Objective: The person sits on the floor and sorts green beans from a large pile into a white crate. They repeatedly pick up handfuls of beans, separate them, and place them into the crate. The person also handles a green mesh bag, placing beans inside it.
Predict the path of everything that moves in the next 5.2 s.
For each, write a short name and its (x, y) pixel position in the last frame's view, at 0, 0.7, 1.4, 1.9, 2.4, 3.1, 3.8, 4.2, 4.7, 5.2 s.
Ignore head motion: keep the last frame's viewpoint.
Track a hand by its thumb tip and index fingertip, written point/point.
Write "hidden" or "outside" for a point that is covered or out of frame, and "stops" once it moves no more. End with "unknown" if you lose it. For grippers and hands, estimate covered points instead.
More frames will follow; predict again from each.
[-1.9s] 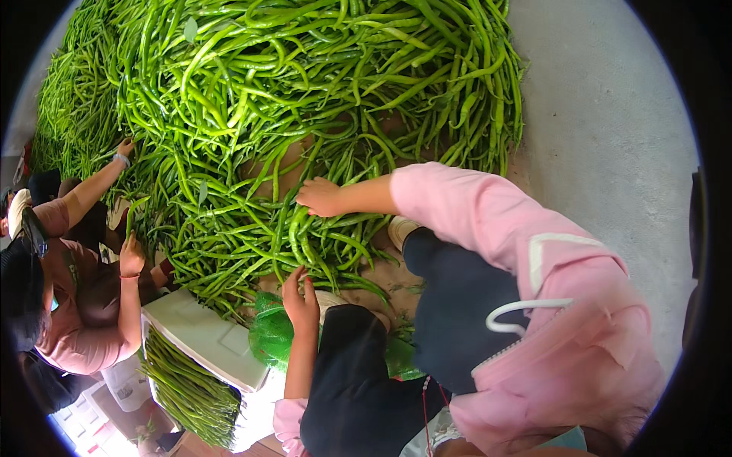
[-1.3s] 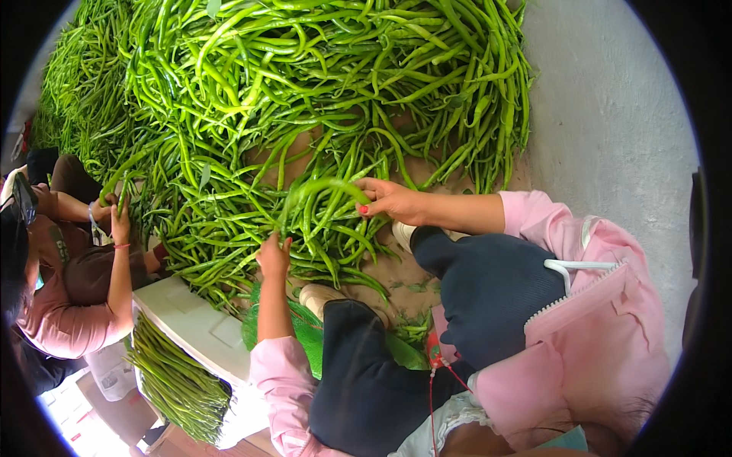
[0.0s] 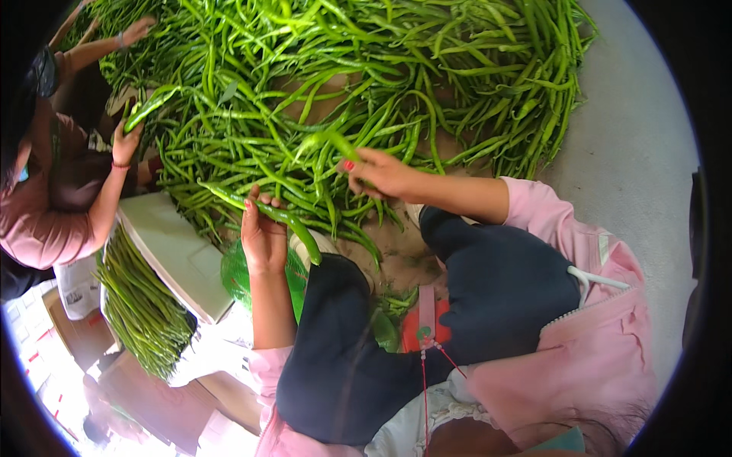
bunch of long green peppers: (269, 211) (282, 227) (264, 224) (304, 225) (301, 225) (296, 226) (310, 231) (297, 237) (304, 228) (282, 242)
curved green pepper: (335, 141) (323, 155) (337, 138) (311, 182) hidden hidden hidden hidden hidden hidden
left hand: (245, 202)/(258, 185) (254, 205)/(277, 206) (247, 207)/(261, 199) (292, 198)/(297, 188) (309, 210)/(302, 212) (294, 211)/(292, 207) (303, 210)/(305, 199) (295, 219)/(292, 213) (299, 214)/(301, 207) (277, 224)/(281, 227)
right hand: (347, 164)/(340, 171) (347, 181)/(334, 187) (357, 168)/(343, 172) (346, 215)/(341, 198) (349, 115)/(345, 108) (337, 141)/(330, 130) (337, 221)/(338, 218) (312, 159)/(313, 146) (320, 185)/(324, 177) (320, 122)/(317, 109)

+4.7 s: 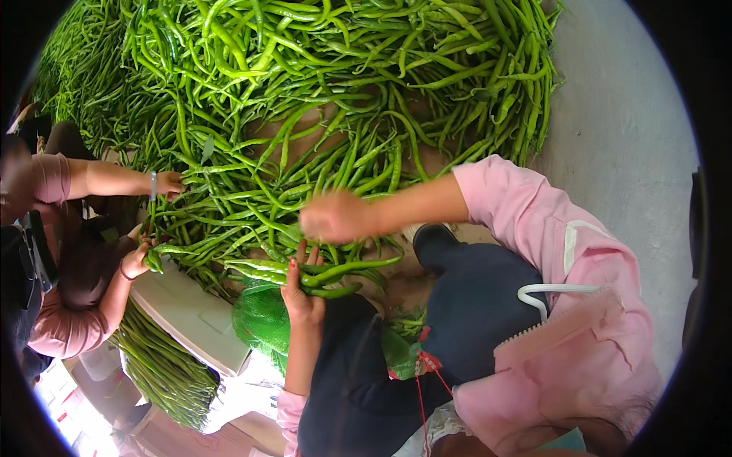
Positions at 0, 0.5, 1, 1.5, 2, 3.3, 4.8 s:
bunch of long green peppers: (303, 275) (285, 291) (272, 324) (278, 319) (292, 292) (292, 287) (305, 294)
left hand: (295, 263)/(296, 255) (276, 276)/(280, 277) (252, 320)/(252, 301) (268, 307)/(264, 299) (280, 284)/(284, 281) (288, 284)/(281, 267) (295, 286)/(291, 269)
right hand: (310, 233)/(312, 225) (297, 168)/(291, 156) (299, 319)/(276, 305) (274, 215)/(272, 207) (263, 186)/(270, 173) (237, 193)/(237, 199) (320, 242)/(317, 236)

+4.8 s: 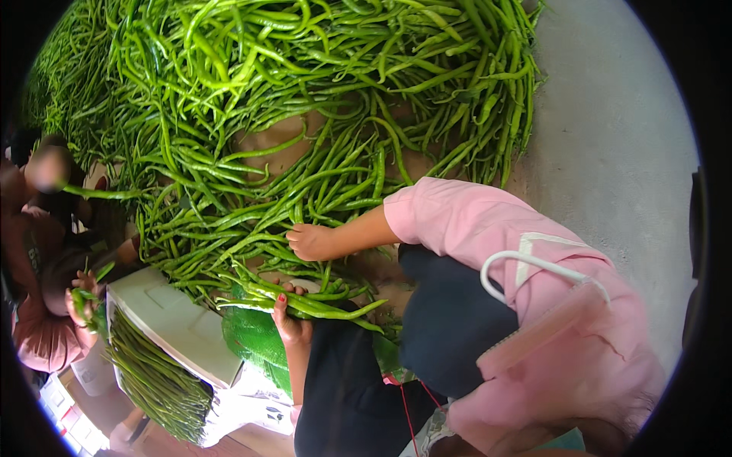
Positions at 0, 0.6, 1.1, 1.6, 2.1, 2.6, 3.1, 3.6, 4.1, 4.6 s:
bunch of long green peppers: (293, 303) (293, 300) (291, 302) (292, 302) (287, 305) (293, 297) (290, 301) (290, 294) (286, 313) (267, 315)
left hand: (282, 296)/(278, 278) (279, 298)/(272, 278) (279, 299)/(275, 282) (275, 300)/(276, 285) (273, 301)/(273, 286) (275, 291)/(283, 276) (272, 294)/(272, 282) (277, 294)/(278, 276) (271, 310)/(267, 295) (252, 316)/(251, 295)
right hand: (306, 251)/(302, 244) (305, 165)/(297, 163) (298, 197)/(291, 189) (291, 169)/(282, 163) (280, 192)/(279, 184) (302, 288)/(281, 281) (285, 213)/(285, 199) (288, 280)/(275, 271) (289, 248)/(284, 237) (256, 310)/(249, 299)

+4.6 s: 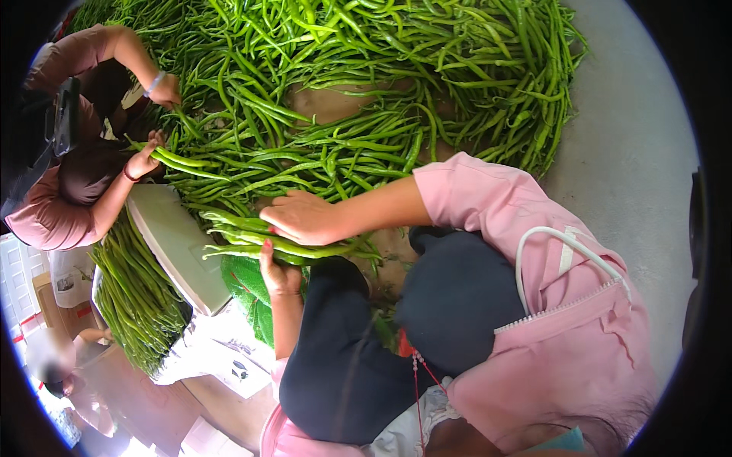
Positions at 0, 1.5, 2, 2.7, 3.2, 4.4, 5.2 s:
bunch of long green peppers: (280, 242) outside outside hidden hidden hidden hidden
open cardboard box of peppers: hidden outside outside outside (267, 456) (291, 449) (234, 407)
left hand: (265, 240)/(269, 223) outside/(220, 454) outside outside (209, 412)/(204, 403) (375, 441)/(351, 436) (248, 285)/(251, 274)
right hand: (273, 232)/(271, 220) outside (308, 110)/(299, 104) (425, 145)/(424, 143) (482, 148)/(480, 147) (316, 170)/(307, 162) (302, 190)/(310, 184)

